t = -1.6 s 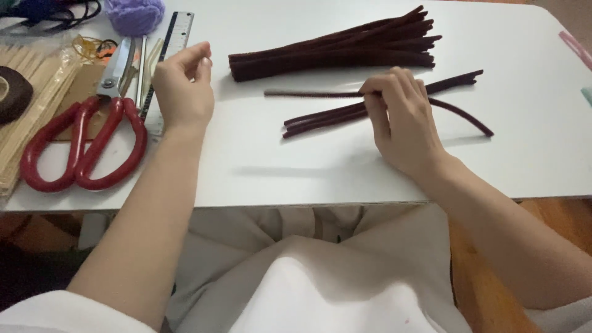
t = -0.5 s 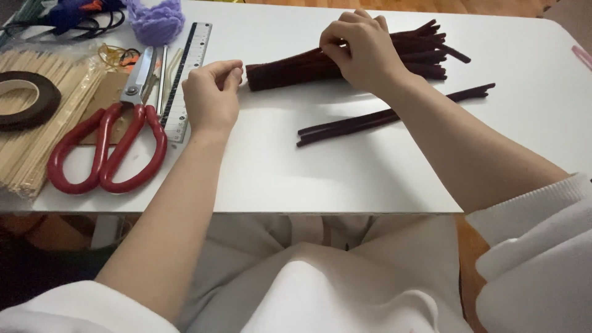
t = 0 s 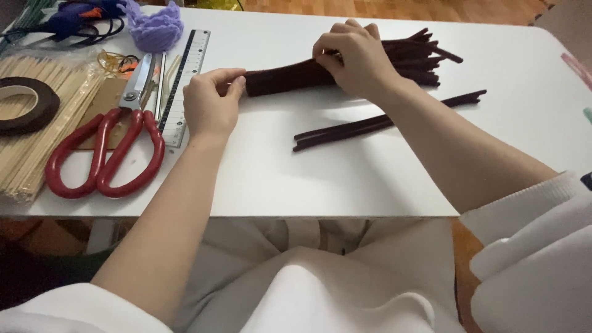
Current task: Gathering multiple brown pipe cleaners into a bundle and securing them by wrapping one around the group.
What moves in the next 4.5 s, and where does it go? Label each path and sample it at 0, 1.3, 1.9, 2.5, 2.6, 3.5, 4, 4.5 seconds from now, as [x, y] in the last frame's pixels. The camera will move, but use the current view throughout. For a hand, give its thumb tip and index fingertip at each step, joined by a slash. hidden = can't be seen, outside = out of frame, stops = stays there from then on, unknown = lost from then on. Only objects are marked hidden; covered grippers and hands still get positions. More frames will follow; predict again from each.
bundle of brown pipe cleaners: [324, 73] [353, 72] [378, 71] [366, 71] [365, 71] [337, 79] stops
left hand: [242, 80]/[245, 73] [267, 73]/[265, 52] [304, 79]/[300, 60] [300, 76]/[301, 68] [300, 77]/[301, 68] [239, 73]/[237, 54] [247, 79]/[250, 66] [227, 73]/[237, 48]
right hand: [321, 57]/[319, 65] [386, 51]/[380, 44] [407, 69]/[404, 62] [411, 59]/[395, 58] [409, 61]/[394, 58] [343, 64]/[339, 64] [342, 60]/[341, 64] [350, 82]/[347, 84]

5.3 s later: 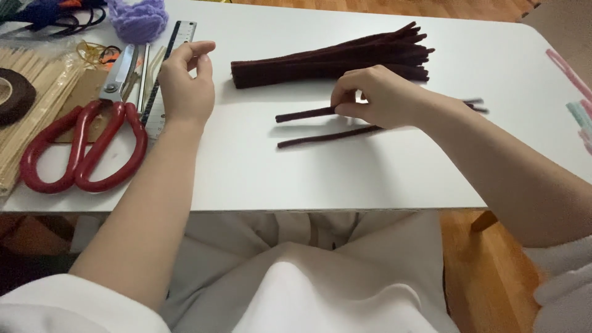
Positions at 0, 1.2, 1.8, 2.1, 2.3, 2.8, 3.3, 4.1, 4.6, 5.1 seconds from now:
bundle of brown pipe cleaners: [330, 63] [330, 63] [330, 63] [330, 63] [330, 63] [330, 63] [319, 60] stops
brown pipe cleaner: [370, 106] [396, 50] [337, 45] [335, 40] [334, 40] [326, 47] hidden hidden hidden hidden
brown pipe cleaner: [372, 109] [374, 122] [374, 122] [374, 122] [374, 122] [374, 122] [374, 122] [380, 123] [348, 50] [334, 59]
left hand: [201, 59]/[214, 46] [212, 61]/[222, 49] [219, 62]/[228, 51] [230, 63]/[237, 53] [232, 60]/[238, 53] [245, 70]/[252, 61] [245, 73]/[251, 61] [197, 45]/[208, 41] [204, 48]/[214, 44] [213, 49]/[217, 41]
right hand: [342, 110]/[336, 110] [335, 59]/[325, 67] [295, 46]/[288, 52] [289, 47]/[281, 52] [288, 50]/[279, 53] [293, 50]/[281, 54] [302, 71]/[294, 44] [344, 124]/[346, 123] [311, 53]/[311, 58] [301, 59]/[300, 63]

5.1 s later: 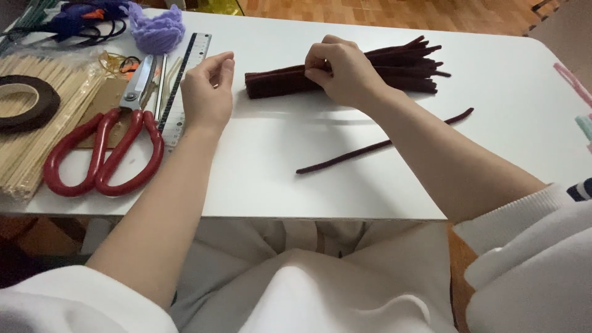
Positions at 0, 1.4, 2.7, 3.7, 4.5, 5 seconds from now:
bundle of brown pipe cleaners: [310, 81] [310, 81] [310, 81] [334, 72] stops
brown pipe cleaner: [386, 143] [386, 143] [353, 76] [350, 77] hidden hidden
left hand: [229, 60]/[233, 53] [250, 56]/[257, 63] [201, 37]/[242, 50] [232, 49]/[247, 51] [265, 87]/[267, 59] [265, 80]/[267, 63]
right hand: [312, 71]/[312, 75] [347, 111]/[340, 94] [346, 75]/[351, 76] [340, 77]/[345, 77] stops

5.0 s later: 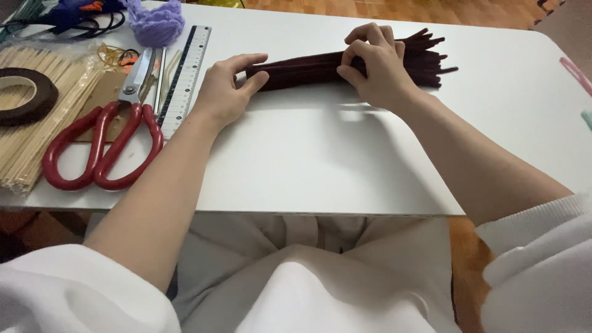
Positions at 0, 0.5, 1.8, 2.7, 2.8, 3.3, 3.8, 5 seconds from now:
bundle of brown pipe cleaners: [335, 68] [336, 66] [328, 70] [343, 71] [344, 71] [352, 70] [356, 72] [356, 73]
left hand: [266, 75]/[268, 58] [264, 75]/[270, 64] [285, 55]/[276, 38] [305, 78]/[291, 74] [305, 79]/[291, 75] [310, 86]/[288, 64] [300, 87]/[285, 75] [299, 85]/[285, 75]
right hand: [341, 71]/[347, 70] [342, 69]/[347, 59] [330, 70]/[317, 45] [325, 75]/[311, 63] [325, 75]/[311, 63] [387, 92]/[369, 44] [420, 93]/[400, 64] [426, 72]/[427, 67]

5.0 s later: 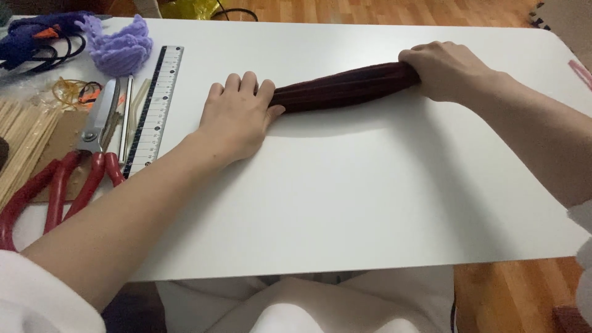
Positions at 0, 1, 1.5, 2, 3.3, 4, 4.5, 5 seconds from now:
bundle of brown pipe cleaners: [342, 89] [329, 92] [342, 87] [343, 89] [339, 88] [340, 88] [341, 82] [345, 76]
left hand: [280, 107]/[264, 95] [282, 109]/[266, 94] [279, 111]/[266, 97] [278, 112]/[269, 103] [275, 115]/[253, 99] [279, 110]/[267, 103] [271, 109]/[263, 92] [260, 89]/[260, 97]
right hand: [419, 81]/[420, 77] [320, 124]/[309, 64] [287, 116]/[279, 86] [290, 110]/[296, 106] [292, 111]/[290, 99] [281, 121]/[295, 102] [290, 102]/[301, 93] [294, 85]/[307, 92]

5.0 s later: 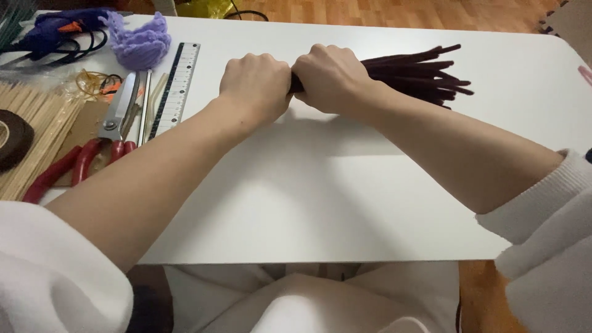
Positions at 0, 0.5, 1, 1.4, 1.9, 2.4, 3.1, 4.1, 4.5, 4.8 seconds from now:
bundle of brown pipe cleaners: [356, 77] [344, 77] [326, 77] [325, 80] [332, 78] [335, 81] [335, 82] [336, 84] stops
left hand: [273, 87]/[272, 95] [272, 92]/[264, 94] [263, 96]/[253, 97] [262, 101]/[252, 102] [258, 105]/[247, 108] [258, 109]/[249, 113] [258, 113]/[247, 115] [257, 117]/[248, 119] stops
right hand: [306, 84]/[318, 91] [317, 80]/[325, 80] [331, 80]/[335, 75] [334, 80]/[341, 75] [349, 72]/[364, 71] [371, 65]/[382, 69] [391, 64]/[396, 64] [416, 57]/[420, 61] [412, 56]/[428, 65] [425, 58]/[433, 60]

